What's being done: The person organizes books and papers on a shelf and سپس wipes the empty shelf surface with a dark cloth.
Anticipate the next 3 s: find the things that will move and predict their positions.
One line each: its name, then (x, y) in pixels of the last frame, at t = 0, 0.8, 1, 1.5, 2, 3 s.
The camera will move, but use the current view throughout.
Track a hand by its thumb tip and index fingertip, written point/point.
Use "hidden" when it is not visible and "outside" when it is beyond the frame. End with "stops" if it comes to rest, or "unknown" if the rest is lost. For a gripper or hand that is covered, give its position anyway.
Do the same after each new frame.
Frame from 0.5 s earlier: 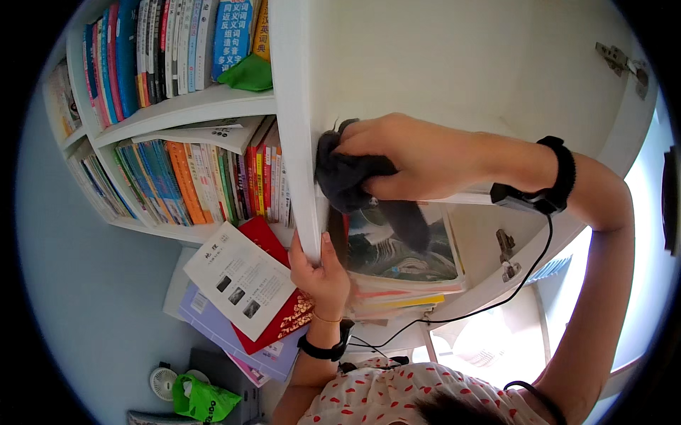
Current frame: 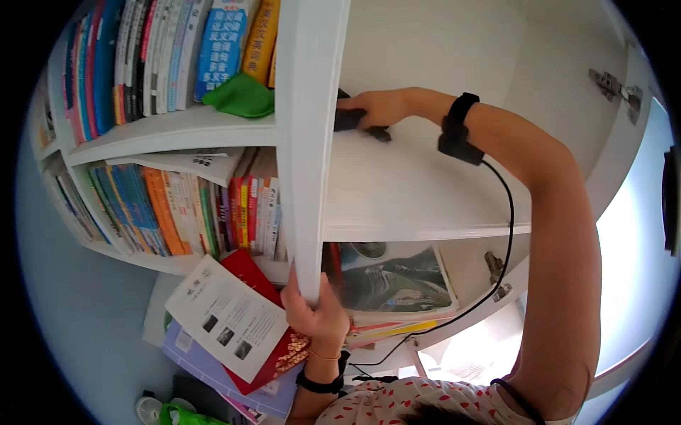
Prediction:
dark cleaning cloth: (352, 118) (496, 149) (500, 158) (352, 172) (527, 198) (341, 198)
left hand: (320, 276)/(295, 265) (313, 271)/(290, 260) (317, 268)/(291, 257) stops
right hand: (363, 123)/(332, 106) (506, 161)/(511, 160) (502, 166)/(508, 166) (390, 194)/(368, 170) (539, 234)/(543, 230) (335, 264)/(333, 221)

